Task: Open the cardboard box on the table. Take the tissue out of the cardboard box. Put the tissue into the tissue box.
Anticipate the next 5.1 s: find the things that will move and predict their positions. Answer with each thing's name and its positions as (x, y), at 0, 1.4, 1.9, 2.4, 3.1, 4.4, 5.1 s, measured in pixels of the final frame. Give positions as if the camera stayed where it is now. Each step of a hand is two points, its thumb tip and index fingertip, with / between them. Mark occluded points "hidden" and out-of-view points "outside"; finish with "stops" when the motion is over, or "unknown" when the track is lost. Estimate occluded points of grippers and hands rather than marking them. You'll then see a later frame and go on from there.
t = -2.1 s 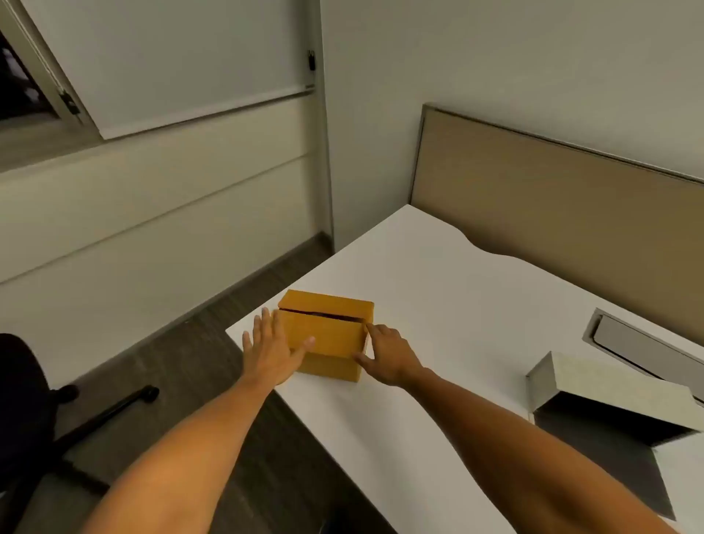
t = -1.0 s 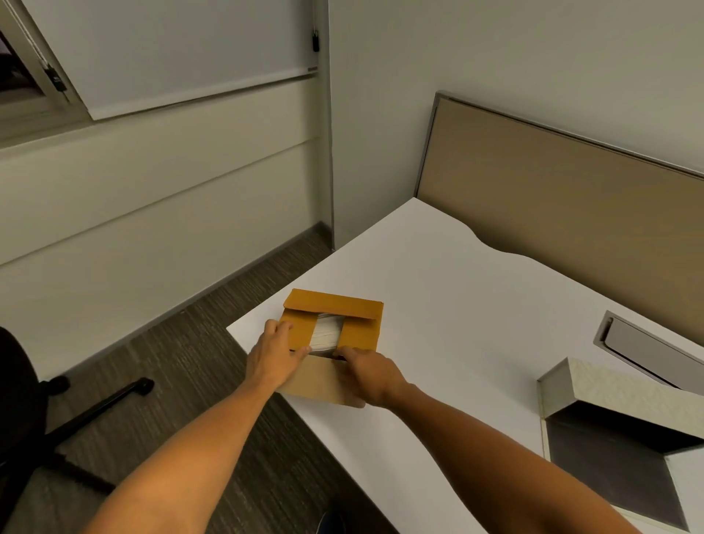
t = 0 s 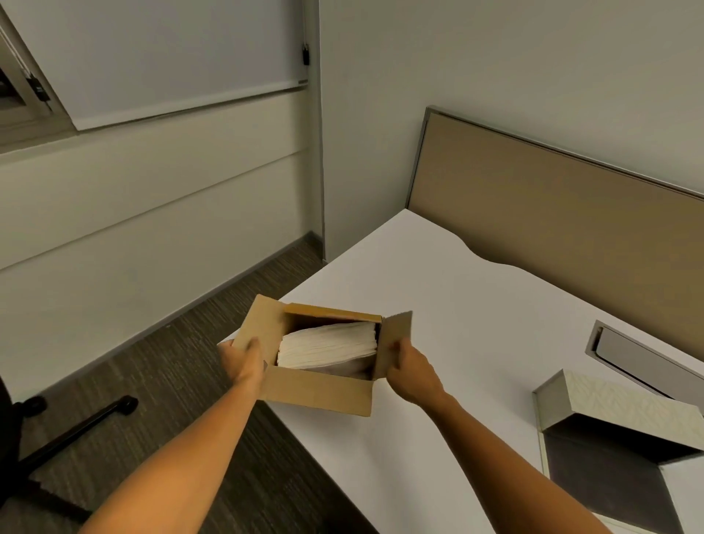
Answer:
stack of white tissues: (328, 346) (328, 346) (326, 347) (325, 342) (342, 302) (484, 477) (482, 475)
left hand: (259, 342)/(242, 340) (312, 366)/(318, 316) (305, 368)/(311, 334) (300, 365)/(303, 337) (312, 321)/(297, 275) (439, 489)/(427, 442) (431, 499)/(414, 440)
right hand: (390, 366)/(393, 352) (345, 367)/(342, 311) (359, 361)/(348, 328) (354, 354)/(351, 322) (377, 313)/(390, 266) (511, 501)/(519, 463) (507, 502)/(511, 462)

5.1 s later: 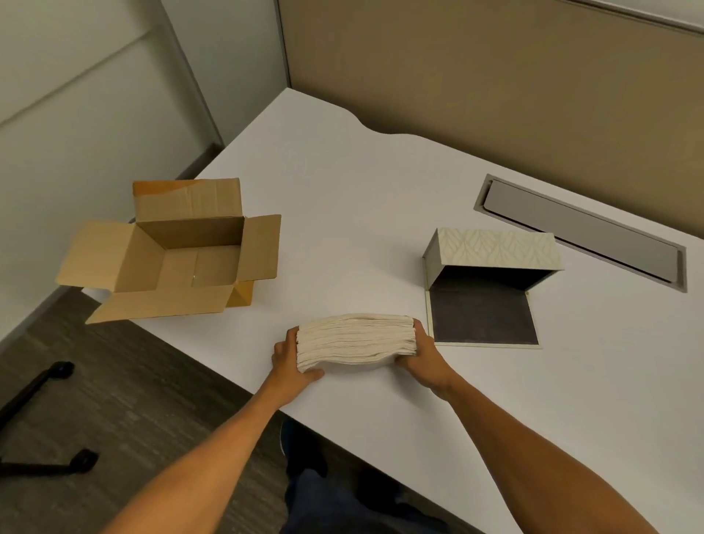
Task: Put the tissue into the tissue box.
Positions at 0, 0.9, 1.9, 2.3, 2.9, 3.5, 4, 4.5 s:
stack of white tissues: (356, 340) (354, 343) (413, 336) (471, 321) (497, 304) (499, 289) stops
left hand: (325, 371)/(306, 327) (329, 371)/(307, 331) (372, 320)/(370, 321) (425, 319)/(424, 324) (457, 297)/(453, 309) (453, 285)/(450, 292) (448, 276)/(447, 295) (449, 278)/(445, 304)
right hand: (389, 355)/(393, 322) (390, 363)/(392, 330) (465, 320)/(453, 326) (518, 308)/(504, 317) (541, 296)/(531, 308) (541, 285)/(532, 292) (534, 281)/(533, 297) (531, 283)/(529, 298)

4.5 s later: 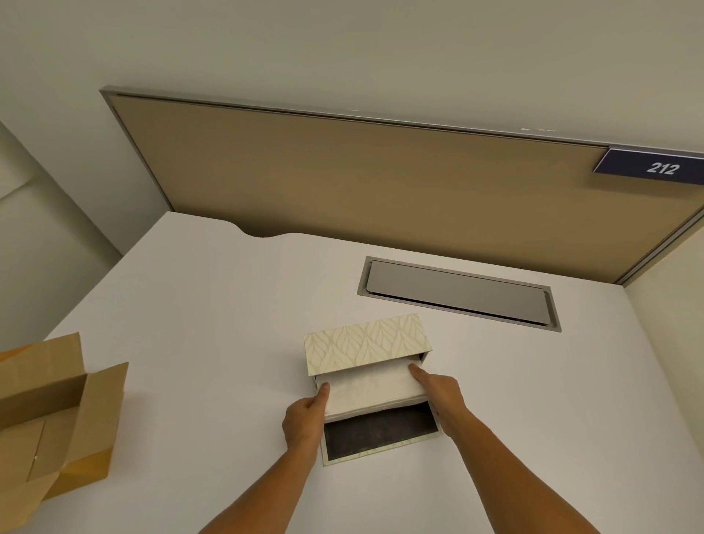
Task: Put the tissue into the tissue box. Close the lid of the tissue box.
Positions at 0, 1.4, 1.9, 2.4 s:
stack of white tissues: (371, 389) (378, 403) hidden hidden
patterned cream tissue box: (368, 353) (376, 368) (379, 394) (380, 409)
left hand: (325, 384)/(328, 413) (328, 379)/(317, 344) (339, 415)/(331, 393) (336, 428)/(330, 419)
right hand: (410, 366)/(419, 378) (422, 362)/(431, 324) (438, 384)/(435, 359) (427, 404)/(427, 401)

